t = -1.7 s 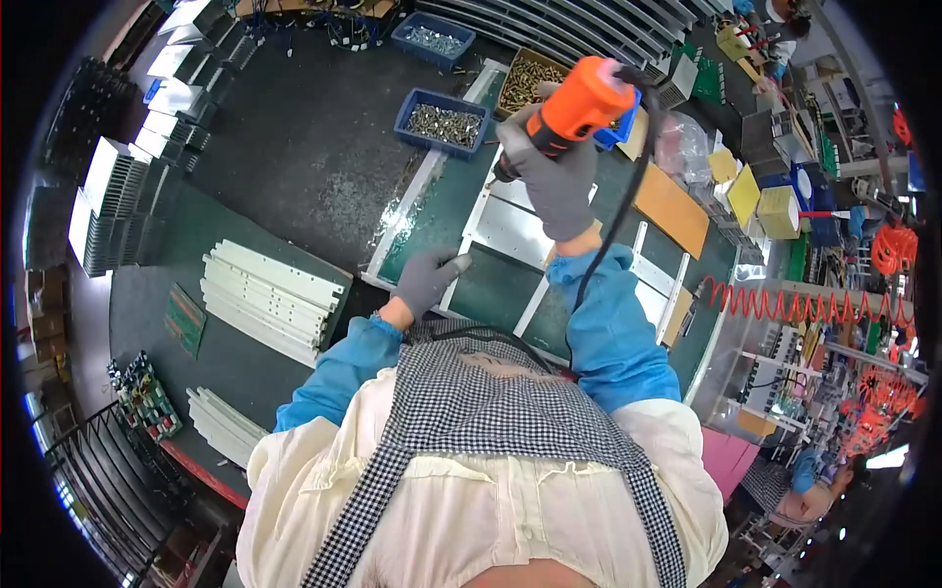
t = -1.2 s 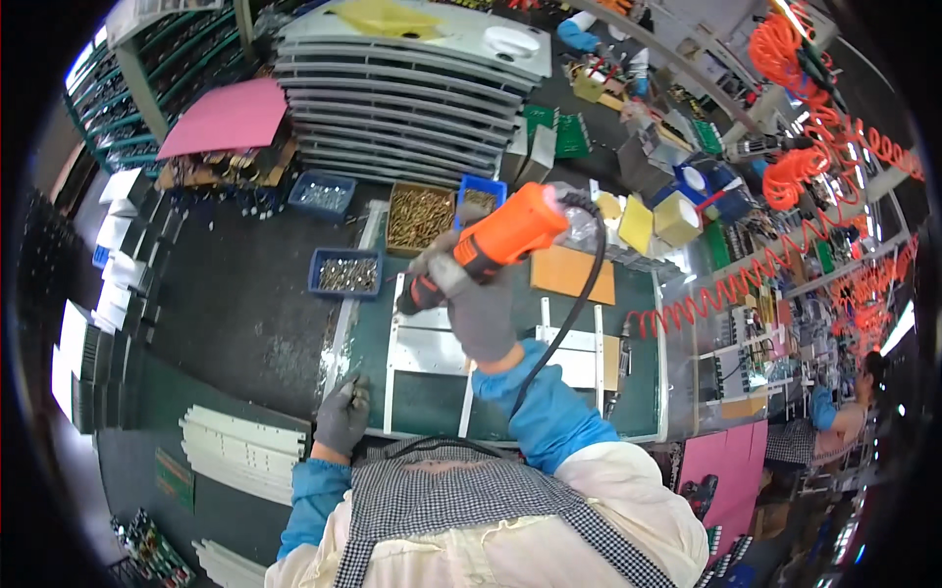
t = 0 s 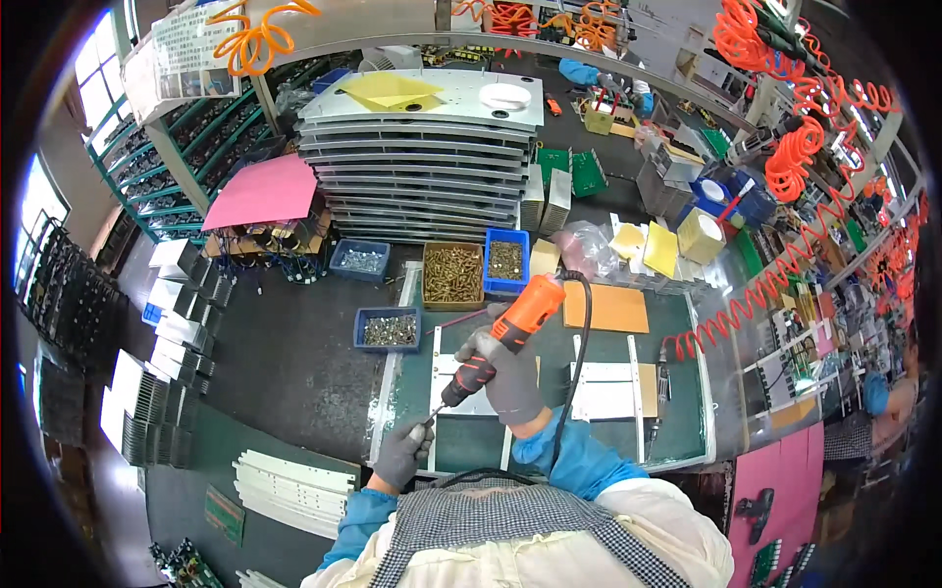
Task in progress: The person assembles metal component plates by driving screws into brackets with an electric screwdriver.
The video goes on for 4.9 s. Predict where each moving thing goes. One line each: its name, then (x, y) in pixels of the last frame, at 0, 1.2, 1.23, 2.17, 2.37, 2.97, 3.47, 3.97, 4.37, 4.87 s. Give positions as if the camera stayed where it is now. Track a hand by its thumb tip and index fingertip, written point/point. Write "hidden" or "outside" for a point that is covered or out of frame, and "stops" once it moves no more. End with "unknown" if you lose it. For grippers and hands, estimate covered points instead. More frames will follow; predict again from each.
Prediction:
orange electric screwdriver: (508, 334) (495, 324) (495, 323) (483, 306) (481, 327) (482, 342) (485, 346) (501, 345) (508, 342) (509, 346)
left hand: (420, 427)/(430, 420) (442, 427)/(446, 423) (441, 427)/(445, 422) (413, 436)/(414, 426) (404, 429)/(408, 415) (420, 428)/(432, 422) (429, 433)/(433, 418) (426, 430)/(431, 417) (434, 438)/(433, 423) (434, 433)/(431, 416)
right hand: (480, 339)/(492, 310) (459, 328)/(480, 296) (458, 328)/(480, 295) (436, 327)/(458, 280) (447, 339)/(466, 299) (459, 346)/(468, 323) (467, 338)/(478, 319) (487, 332)/(496, 314) (498, 324)/(500, 318) (494, 333)/(505, 314)

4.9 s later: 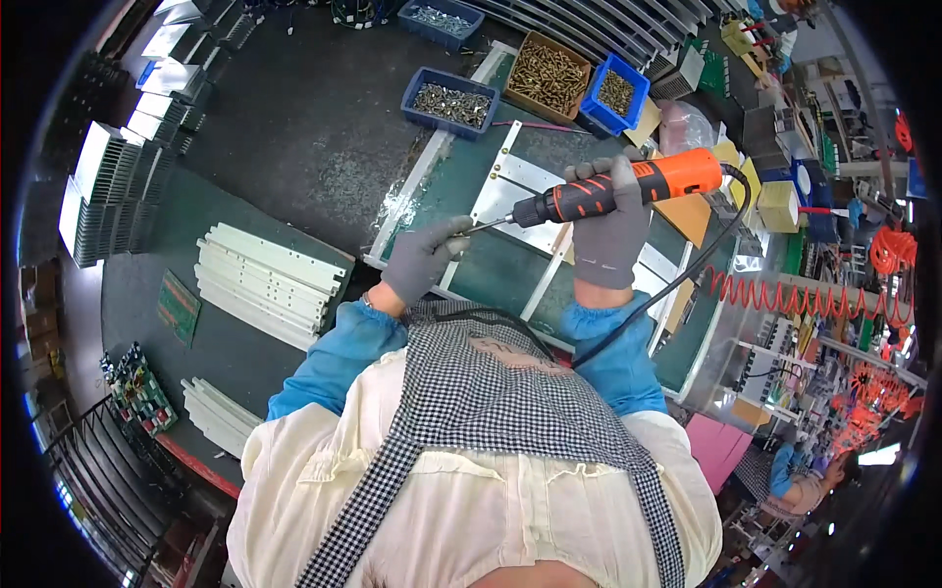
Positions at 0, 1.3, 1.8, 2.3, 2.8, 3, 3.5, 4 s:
orange electric screwdriver: (621, 188) (625, 169) (686, 232) (751, 271) (728, 227) (717, 216) (699, 191) (704, 181)
left hand: (464, 244)/(466, 222) (439, 222)/(445, 217) (504, 255)/(510, 243) (516, 261)/(509, 264) (539, 259)/(534, 263) (538, 258)/(532, 255) (539, 260)/(537, 261) (546, 262)/(547, 264)
right hand: (619, 166)/(627, 150) (564, 190)/(594, 119) (693, 220)/(686, 198) (757, 253)/(767, 247) (720, 206)/(738, 200) (703, 194)/(721, 190) (669, 179)/(690, 159) (667, 170)/(676, 171)

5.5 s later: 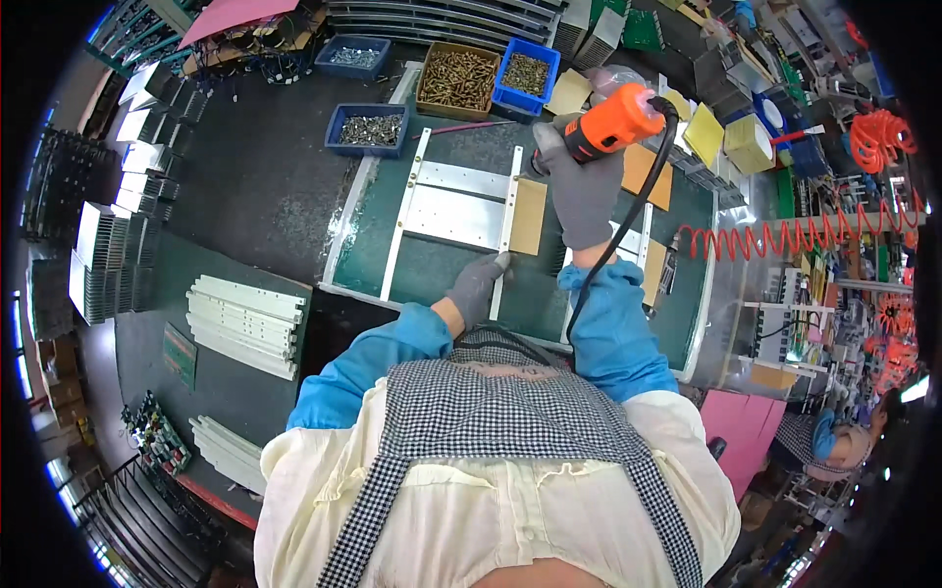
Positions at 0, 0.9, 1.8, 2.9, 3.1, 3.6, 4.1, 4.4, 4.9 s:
orange electric screwdriver: (599, 129) (645, 127) (603, 190) (622, 223) (559, 266) (603, 230) (571, 223) (551, 194) (519, 212)
left hand: (504, 257)/(517, 262) (485, 285)/(489, 274) (452, 263)/(462, 259) (503, 270)/(505, 272) (507, 267)/(515, 265) (506, 271)/(513, 266) (504, 267)/(512, 268) (499, 269)/(506, 265) (491, 256)/(497, 261)
right hand: (541, 130)/(556, 131) (592, 129)/(604, 115) (584, 185)/(593, 162) (562, 226)/(603, 177) (508, 286)/(533, 196) (545, 240)/(587, 183) (508, 247)/(537, 190) (503, 250)/(508, 203) (484, 252)/(537, 160)

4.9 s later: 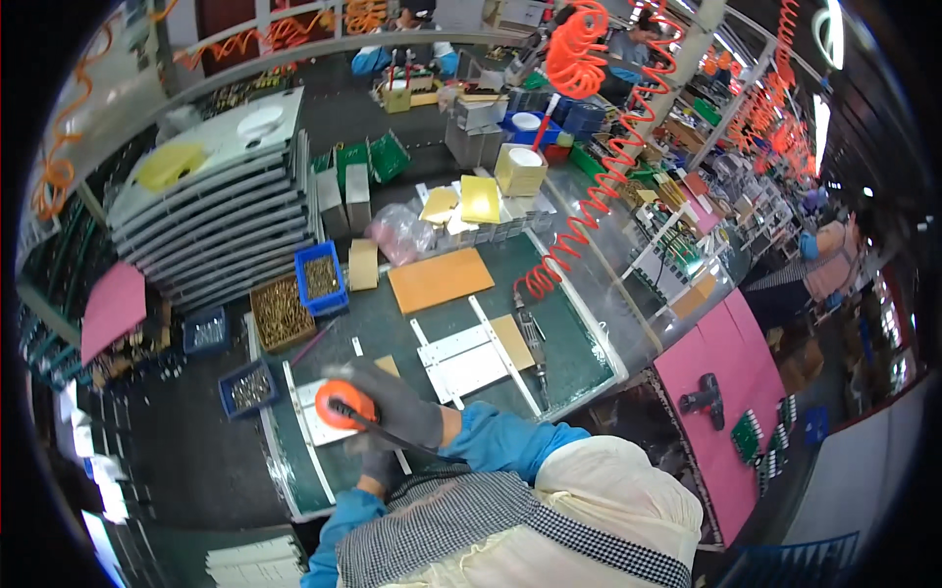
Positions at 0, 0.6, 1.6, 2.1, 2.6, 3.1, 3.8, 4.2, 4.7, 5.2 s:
orange electric screwdriver: (343, 404) (337, 420) (322, 381) (351, 369) (344, 363) (413, 343) (429, 351) (437, 342) (419, 333) (359, 316)
left hand: (391, 426)/(399, 425) (394, 439)/(397, 437) (393, 419)/(396, 409) (391, 431)/(396, 432) (387, 429)/(392, 431) (368, 443)/(380, 443) (346, 421)/(357, 425) (351, 416)/(361, 414) (321, 426)/(291, 412) (317, 413)/(302, 398)
right hand: (346, 441)/(327, 367) (363, 452)/(318, 412) (315, 408)/(313, 361) (347, 404)/(337, 353) (331, 396)/(335, 356) (368, 377)/(372, 336) (403, 352)/(409, 312) (420, 331)/(431, 298) (383, 334)/(403, 301) (330, 350)/(339, 332)

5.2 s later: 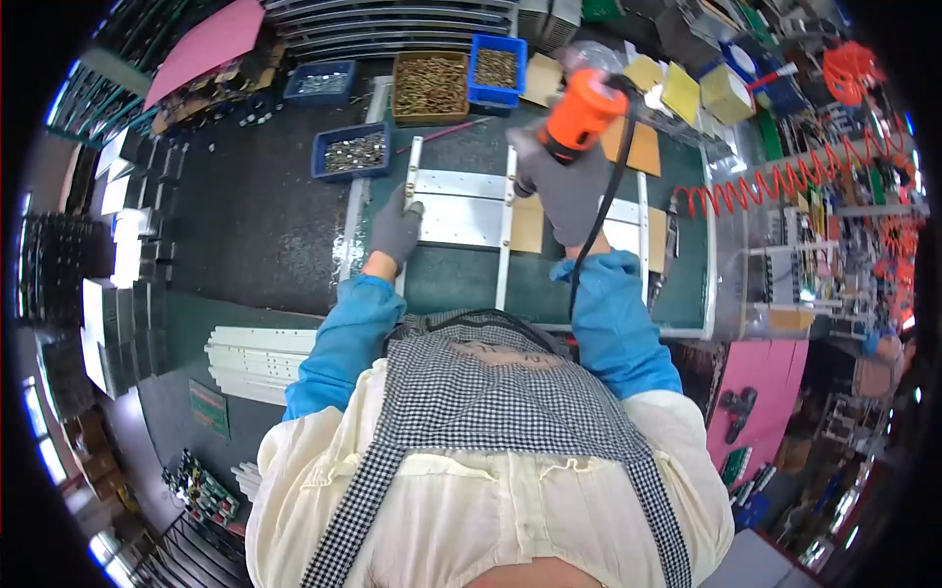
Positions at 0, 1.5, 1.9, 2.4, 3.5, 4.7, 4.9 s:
orange electric screwdriver: (571, 125) (548, 128) (543, 124) (628, 130) (652, 185) (674, 185) (655, 190)
left hand: (420, 206)/(408, 184) (417, 108)/(403, 93) (398, 78)/(399, 82) (448, 169)/(460, 178) (498, 210)/(481, 183) (418, 191)/(396, 183) (423, 194)/(405, 197)
right hand: (515, 143)/(532, 129) (506, 151)/(539, 117) (505, 152)/(541, 114) (571, 129)/(592, 98) (636, 157)/(654, 150) (648, 161)/(678, 138) (622, 169)/(654, 142)

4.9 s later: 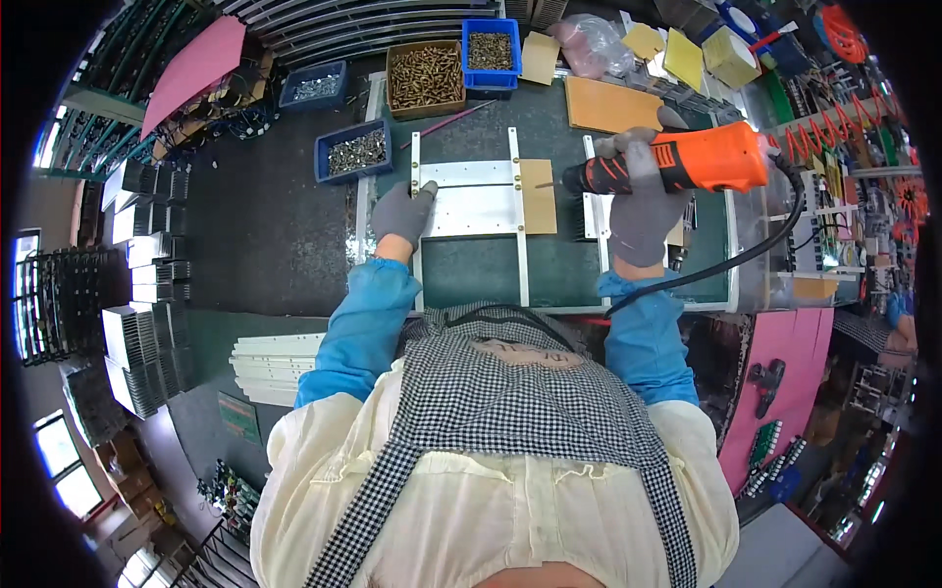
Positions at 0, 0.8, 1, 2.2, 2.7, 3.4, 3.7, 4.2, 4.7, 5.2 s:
orange electric screwdriver: (665, 163) (583, 127) (590, 129) (598, 123) (629, 150) (647, 155) (658, 163) (643, 158) (613, 145) (569, 96)
left hand: (431, 186)/(413, 191) (425, 187)/(414, 194) (424, 186)/(412, 193) (423, 191)/(408, 191) (426, 183)/(410, 194) (467, 192)/(431, 150) (508, 240)/(504, 150) unknown
right hand: (628, 143)/(660, 112) (529, 122)/(564, 94) (535, 123)/(579, 89) (540, 114)/(579, 83) (573, 129)/(622, 99) (594, 131)/(645, 101) (613, 142)/(660, 112) (590, 140)/(640, 108) (556, 136)/(598, 101) (514, 120)/(536, 81)

